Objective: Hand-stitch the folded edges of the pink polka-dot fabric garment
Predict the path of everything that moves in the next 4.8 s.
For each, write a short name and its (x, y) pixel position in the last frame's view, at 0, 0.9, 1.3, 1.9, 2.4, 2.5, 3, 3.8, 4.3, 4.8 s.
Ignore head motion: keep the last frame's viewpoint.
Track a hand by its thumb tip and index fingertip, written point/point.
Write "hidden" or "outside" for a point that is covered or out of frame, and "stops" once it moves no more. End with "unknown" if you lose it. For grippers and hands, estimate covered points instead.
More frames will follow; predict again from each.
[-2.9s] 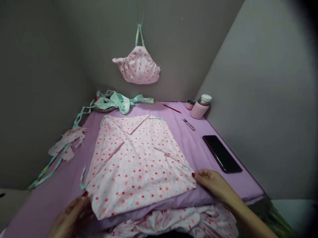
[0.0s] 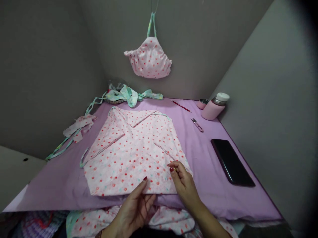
left hand: (149, 182)/(148, 178) (152, 179)/(151, 182) (151, 180)/(148, 180) (153, 181)/(149, 179) (152, 181)/(149, 177) (152, 181)/(148, 175) (153, 178)/(148, 172) (148, 176)/(148, 172) (150, 178)/(151, 175) (150, 177)/(153, 191)
right hand: (170, 169)/(167, 168) (164, 184)/(154, 181) (165, 185)/(153, 184) (164, 185)/(159, 193) (163, 187)/(159, 192) (163, 187)/(158, 191) (166, 186)/(159, 188) (163, 183)/(156, 184) (161, 181)/(156, 183) (161, 181)/(157, 185)

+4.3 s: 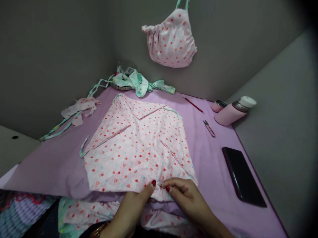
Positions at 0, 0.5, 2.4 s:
left hand: (154, 181)/(154, 176) (155, 180)/(155, 196) unknown

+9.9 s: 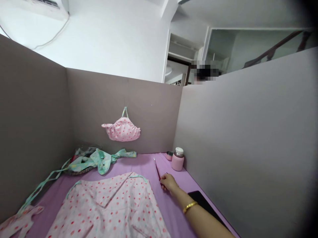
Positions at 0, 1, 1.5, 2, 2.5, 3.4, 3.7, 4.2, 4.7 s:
right hand: (158, 174)/(158, 177) outside outside outside outside outside outside outside outside

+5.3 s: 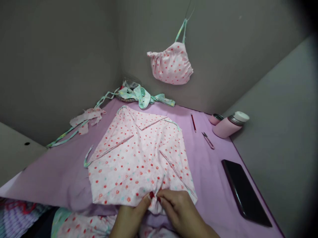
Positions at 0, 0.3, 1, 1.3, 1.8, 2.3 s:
right hand: (161, 199)/(156, 208) (163, 200)/(155, 206) (162, 198)/(156, 201) (160, 198)/(156, 205) (161, 200)/(158, 207) (163, 200)/(160, 212)

